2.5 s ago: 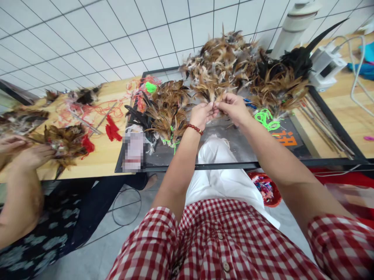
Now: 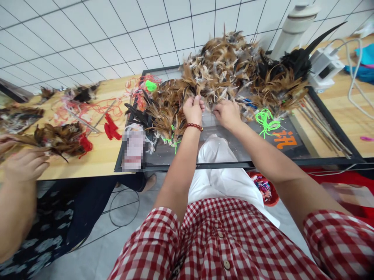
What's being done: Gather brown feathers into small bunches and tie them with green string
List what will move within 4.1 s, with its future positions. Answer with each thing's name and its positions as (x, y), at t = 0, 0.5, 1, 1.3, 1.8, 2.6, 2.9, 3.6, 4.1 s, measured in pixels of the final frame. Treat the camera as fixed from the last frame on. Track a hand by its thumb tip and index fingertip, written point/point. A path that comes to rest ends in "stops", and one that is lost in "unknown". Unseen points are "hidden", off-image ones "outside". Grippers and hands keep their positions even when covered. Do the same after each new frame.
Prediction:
small bunch of brown feathers with a black feather: (191, 85) (212, 87) (201, 85) (195, 84) (194, 85) (212, 90) (213, 93) (195, 90) (207, 89)
left hand: (200, 95)/(203, 97) (210, 101)/(212, 104) unknown
right hand: (214, 111)/(213, 113) (216, 105)/(214, 107) (218, 108)/(217, 105) (213, 111)/(210, 114) (213, 117)/(209, 119) (216, 106)/(215, 106) (216, 105)/(215, 108) (222, 112)/(224, 112) (229, 102)/(225, 100)

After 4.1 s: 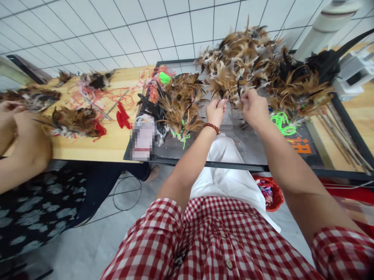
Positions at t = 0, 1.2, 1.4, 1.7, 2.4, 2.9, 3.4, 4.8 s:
small bunch of brown feathers with a black feather: (221, 86) (210, 88) (224, 89) (226, 89) (229, 89) (228, 86) (204, 87) (220, 87)
left hand: (223, 100)/(227, 102) (217, 99)/(219, 100) (226, 102)/(228, 105) (227, 104)/(228, 106) (231, 106)/(231, 109) (231, 100)/(231, 108) (215, 93)/(216, 97) (226, 99)/(227, 100)
right hand: (243, 101)/(238, 100) (249, 91)/(254, 93) (244, 93)/(249, 95) (233, 101)/(236, 100) (235, 98)/(236, 104) (239, 95)/(236, 100) (238, 107)/(234, 108) (230, 95)/(230, 100)

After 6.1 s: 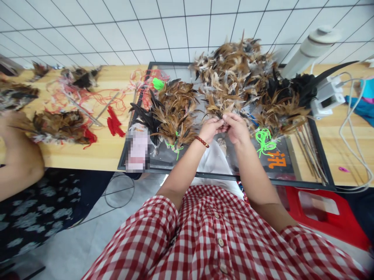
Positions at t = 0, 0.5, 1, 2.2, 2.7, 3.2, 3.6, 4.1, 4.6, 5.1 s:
small bunch of brown feathers with a black feather: (221, 106) (221, 104) (221, 111) (220, 104) (221, 115) (222, 118) (221, 120) (221, 134) (222, 138) (252, 118)
left hand: (224, 120)/(223, 123) (225, 118)/(224, 121) (223, 128)/(223, 132) (219, 115)/(222, 120) (225, 120)/(224, 125) unknown
right hand: (222, 116)/(224, 115) (219, 121)/(225, 106) (225, 126)/(216, 124) (232, 119)/(226, 109) (229, 125)/(221, 108) (227, 127)/(217, 117) (226, 125)/(221, 124) (227, 123)/(223, 115) (228, 122)/(228, 125) (273, 103)/(265, 106)

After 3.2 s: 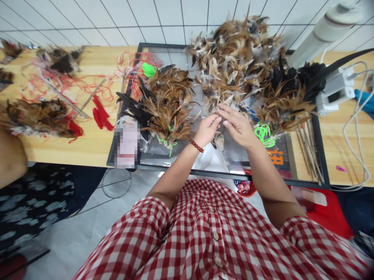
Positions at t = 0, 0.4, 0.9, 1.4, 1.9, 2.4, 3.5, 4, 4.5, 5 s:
small bunch of brown feathers with a black feather: (219, 113) (218, 114) (217, 130) (218, 135) (251, 113) (245, 113) (201, 110) (190, 104) (192, 105) (199, 112)
right hand: (223, 123)/(214, 111) (223, 120)/(218, 119) (224, 118)/(220, 109) (225, 117)/(225, 120) (276, 96)/(267, 100) (267, 99)/(257, 102) (244, 104)/(238, 104) unknown

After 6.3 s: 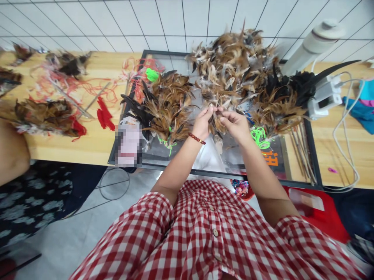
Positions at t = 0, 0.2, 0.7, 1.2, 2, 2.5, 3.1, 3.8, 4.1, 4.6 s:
small bunch of brown feathers with a black feather: (215, 123) (217, 125) (220, 127) (219, 128) (200, 113) (203, 116) (206, 120) (215, 130) stops
left hand: (214, 104)/(215, 111) (216, 103)/(215, 113) (226, 109)/(221, 117) (228, 111)/(224, 120) (188, 100)/(194, 101) unknown
right hand: (217, 119)/(218, 118) (220, 118)/(221, 115) (250, 104)/(249, 108) (226, 115)/(224, 115) (221, 137)/(216, 131) (239, 148)/(230, 151) (215, 110)/(211, 108) (221, 109)/(223, 115) (220, 108)/(222, 115) (262, 130)/(256, 129)

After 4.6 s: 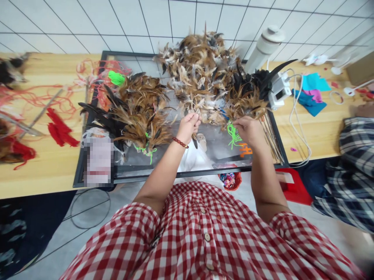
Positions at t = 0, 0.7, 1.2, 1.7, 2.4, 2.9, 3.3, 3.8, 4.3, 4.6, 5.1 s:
small bunch of brown feathers with a black feather: (195, 131) (194, 131) (198, 138) (200, 142) (196, 133) (198, 137) (198, 134) (199, 131) (202, 134) stops
piece of green string: (232, 128) (237, 121) (208, 118) (209, 122) (198, 116) (200, 112) (193, 111) (197, 116) (210, 122) (205, 124) (200, 117)
left hand: (200, 114)/(199, 120) (196, 113)/(197, 118) (205, 117)/(203, 123) (214, 126)/(213, 133) (196, 114)/(198, 121) (206, 114)/(207, 125) unknown
right hand: (236, 125)/(231, 124) (246, 113)/(244, 116) (210, 114)/(208, 115) (199, 120)/(202, 118) (204, 123)/(201, 125) (202, 110)/(202, 112) (198, 118)/(203, 119) (205, 113)/(208, 116) (206, 117)/(209, 119) (203, 119)/(206, 120) (208, 111)/(206, 114)

